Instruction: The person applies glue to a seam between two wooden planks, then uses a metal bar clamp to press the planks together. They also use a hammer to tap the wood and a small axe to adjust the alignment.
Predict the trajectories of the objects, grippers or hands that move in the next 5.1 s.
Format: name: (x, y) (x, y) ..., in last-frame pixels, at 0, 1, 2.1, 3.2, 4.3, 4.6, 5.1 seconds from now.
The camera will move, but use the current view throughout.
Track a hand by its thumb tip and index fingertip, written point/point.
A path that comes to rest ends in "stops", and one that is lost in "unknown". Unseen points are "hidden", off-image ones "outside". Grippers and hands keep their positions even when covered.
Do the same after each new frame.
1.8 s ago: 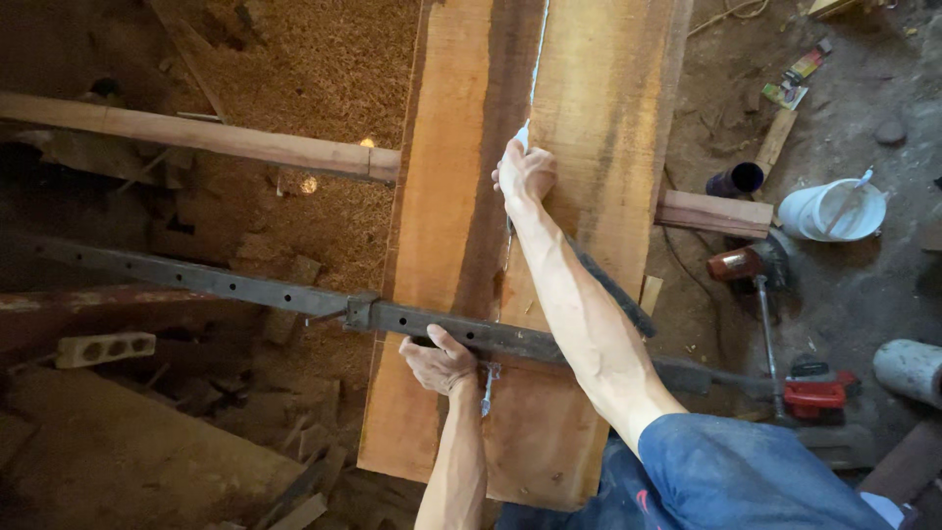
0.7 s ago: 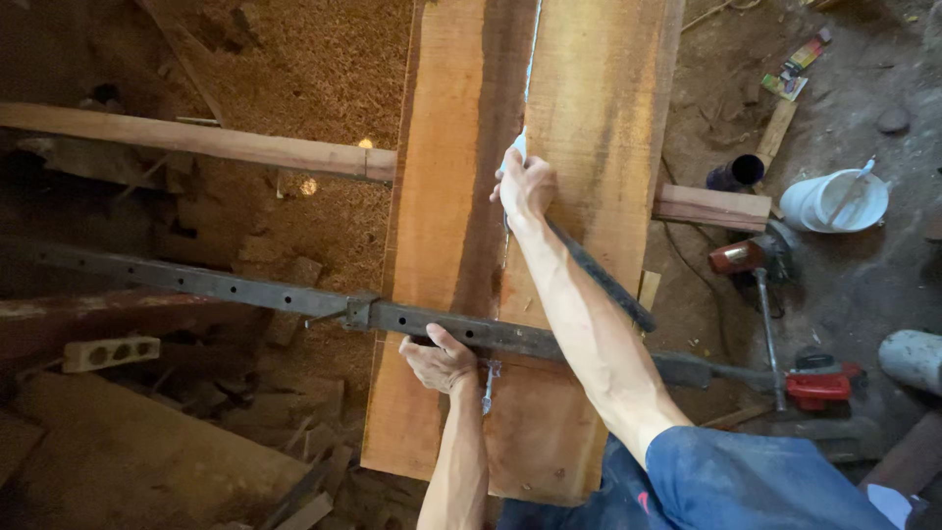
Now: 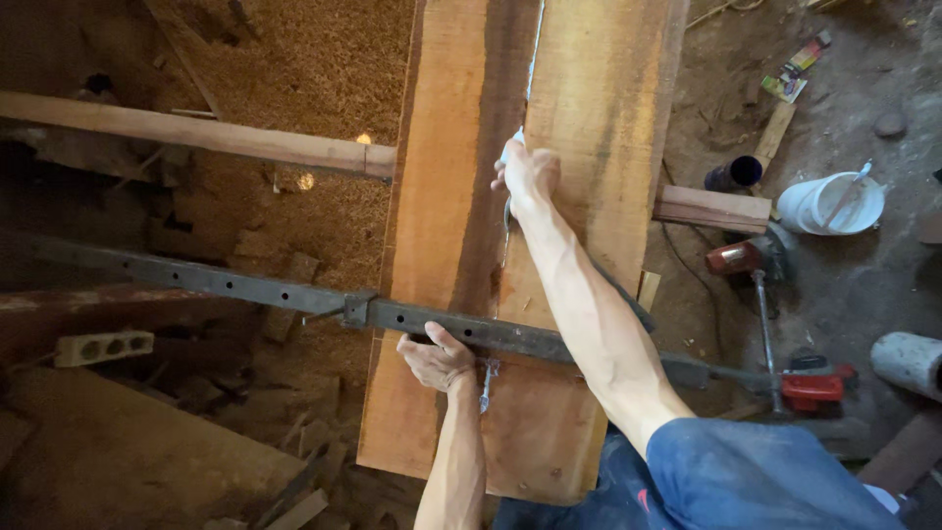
small white glue bottle: (517, 141) (513, 169) (548, 230) outside (549, 17) (624, 175) (786, 389)
left hand: (432, 321)/(405, 336) (433, 322)/(407, 336) (436, 316)/(411, 328) (518, 281)/(500, 280) (516, 278)/(496, 275) (517, 276)/(497, 272) (618, 371)/(616, 388)
right hand: (514, 139)/(506, 157) (508, 167)/(501, 185) (548, 237)/(543, 239) outside/(539, 20) (548, 24)/(542, 43) (621, 185)/(616, 188) (780, 402)/(766, 394)

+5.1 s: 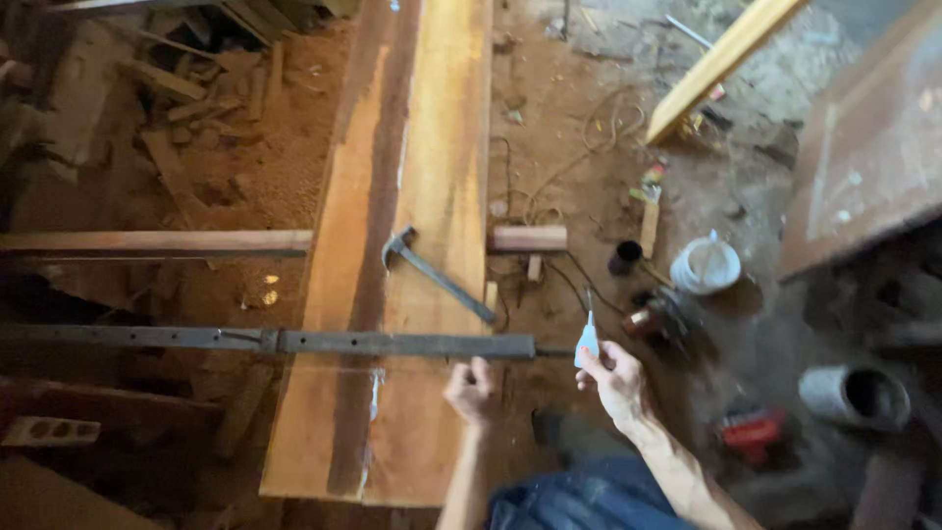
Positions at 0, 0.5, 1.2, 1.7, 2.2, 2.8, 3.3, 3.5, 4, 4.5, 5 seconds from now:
small white glue bottle: (587, 343) (585, 361) (799, 230) (746, 206) (632, 52) outside outside outside outside outside outside
left hand: (474, 361)/(479, 379) (503, 462)/(502, 464) (738, 262)/(727, 250) (700, 185)/(694, 192) (585, 72)/(582, 79) (521, 9)/(521, 16) outside outside outside stops
right hand: (583, 351)/(580, 353) (583, 371)/(579, 373) (799, 234)/(791, 237) (745, 207)/(740, 211) (631, 53)/(628, 61) outside outside outside outside outside outside

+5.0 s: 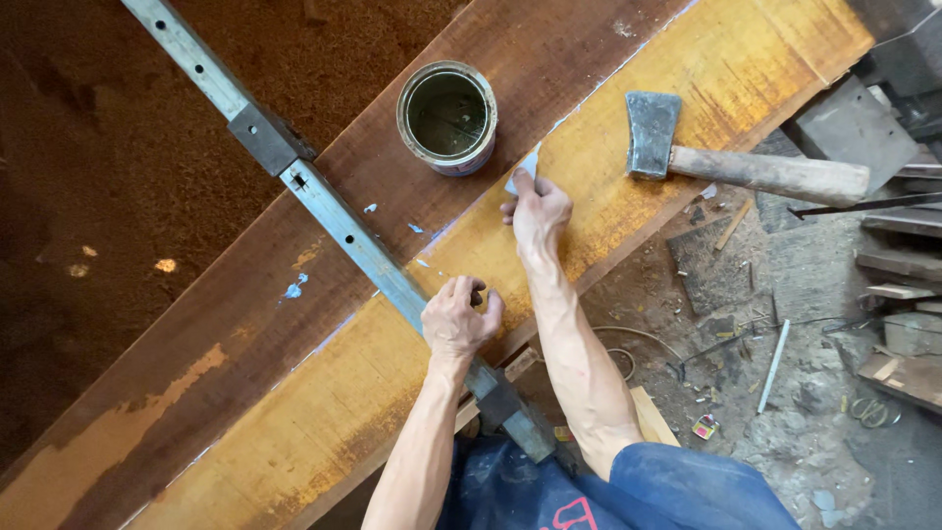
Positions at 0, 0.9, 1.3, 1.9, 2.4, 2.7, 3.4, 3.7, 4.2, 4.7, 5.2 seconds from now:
small white glue bottle: (524, 172) (519, 200) (471, 290) (340, 469) outside (292, 486) (277, 413) (280, 407) (291, 399) (284, 398) (310, 415)
left hand: (493, 289)/(479, 287) (491, 287)/(477, 284) (445, 341)/(434, 334) (349, 489)/(333, 461) outside outside/(305, 529) outside/(319, 520) (332, 527)/(321, 514) (337, 517)/(324, 504) (345, 516)/(329, 506) outside/(338, 529)
right hand: (520, 169)/(513, 184) (526, 219)/(518, 199) (492, 307)/(474, 286) (346, 487)/(339, 470) outside (294, 498)/(306, 490) (271, 419)/(288, 408) (278, 412)/(296, 404) (286, 404)/(302, 396) (284, 402)/(304, 392) (320, 423)/(329, 414)

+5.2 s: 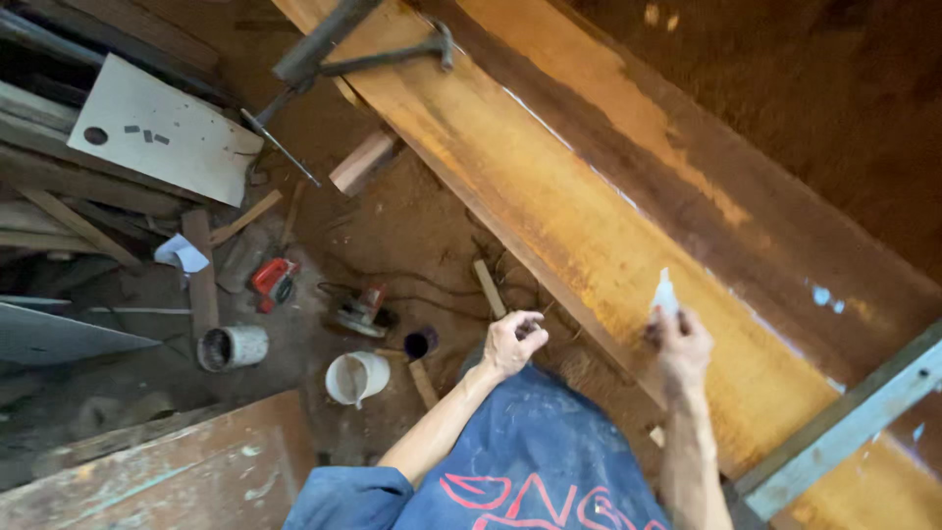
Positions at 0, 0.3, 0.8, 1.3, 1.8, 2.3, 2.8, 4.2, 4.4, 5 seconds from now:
small white glue bottle: (664, 297) (525, 310) (344, 303) (248, 306) (175, 220) (122, 205) (46, 318) outside outside hidden
left hand: (545, 334)/(541, 318) (528, 333)/(524, 308) (368, 309)/(372, 301) (291, 336)/(301, 329) (252, 280)/(253, 285) (190, 269)/(192, 274) (129, 324)/(137, 327) (113, 381)/(123, 383) (134, 322)/(141, 328) (188, 294)/(199, 289)
right hand: (662, 310)/(658, 312) (542, 323)/(540, 314) (384, 312)/(392, 301) (287, 312)/(291, 302) (215, 230)/(226, 230) (156, 209)/(166, 208) (95, 316)/(103, 309) (147, 379)/(154, 364) (164, 301)/(166, 302) (200, 261)/(204, 262)

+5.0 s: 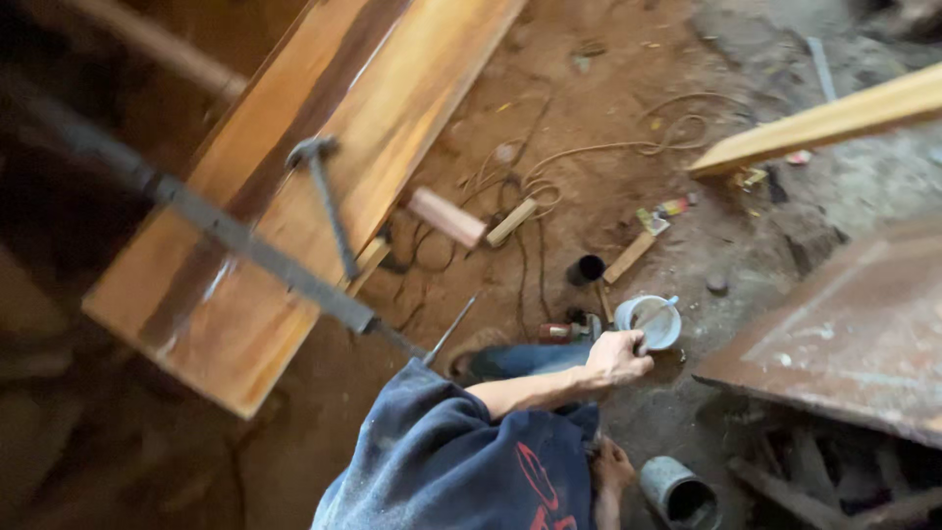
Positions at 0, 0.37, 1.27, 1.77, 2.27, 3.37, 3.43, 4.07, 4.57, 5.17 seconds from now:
left hand: (648, 362)/(636, 357) (597, 253)/(591, 281) outside/(540, 502) (366, 421)/(393, 434) (188, 372)/(192, 381) (198, 344)/(191, 356) (198, 345)/(190, 356) (183, 346)/(186, 354) (165, 347)/(193, 346) (186, 341)/(216, 358)
right hand: (597, 431)/(595, 434) (580, 381)/(582, 385) (550, 377)/(553, 373) (536, 402)/(541, 395) (387, 384)/(403, 390) (288, 362)/(291, 369) (289, 361)/(296, 376) (278, 360)/(287, 371) (275, 358)/(282, 374) (289, 357)/(294, 369)

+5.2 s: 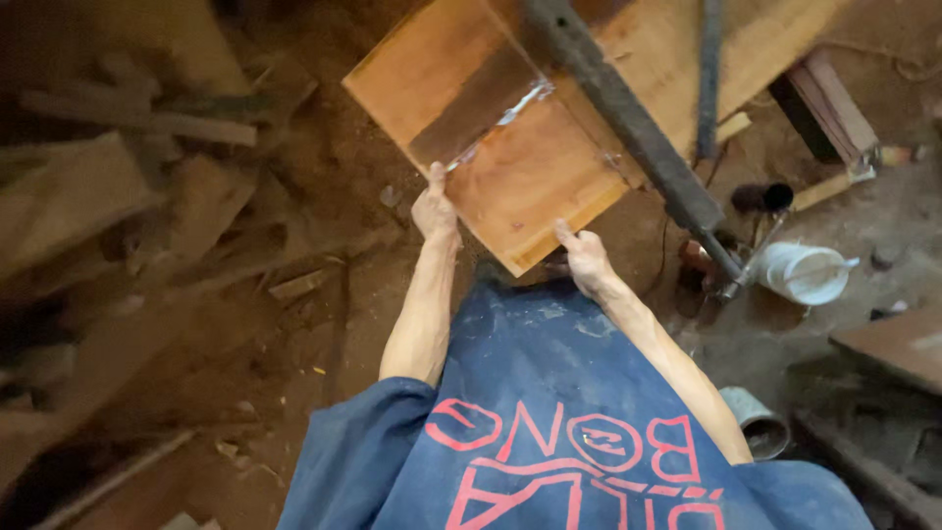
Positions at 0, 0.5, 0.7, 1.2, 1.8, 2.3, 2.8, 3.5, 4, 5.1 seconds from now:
left hand: (438, 164)/(453, 192) (441, 167)/(458, 196) (439, 168)/(445, 175) (439, 165)/(451, 175) (439, 164)/(450, 176) (451, 187)/(428, 189) (564, 212)/(547, 196) (543, 234)/(530, 225) (498, 218)/(481, 216) (507, 214)/(495, 208)
right hand: (559, 223)/(546, 233) (566, 221)/(554, 234) (566, 223)/(550, 229) (566, 221)/(556, 235) (561, 223)/(550, 228) (592, 229)/(587, 235) (618, 238)/(604, 239) (646, 221)/(642, 225) (596, 220)/(591, 222) (593, 220)/(592, 224)

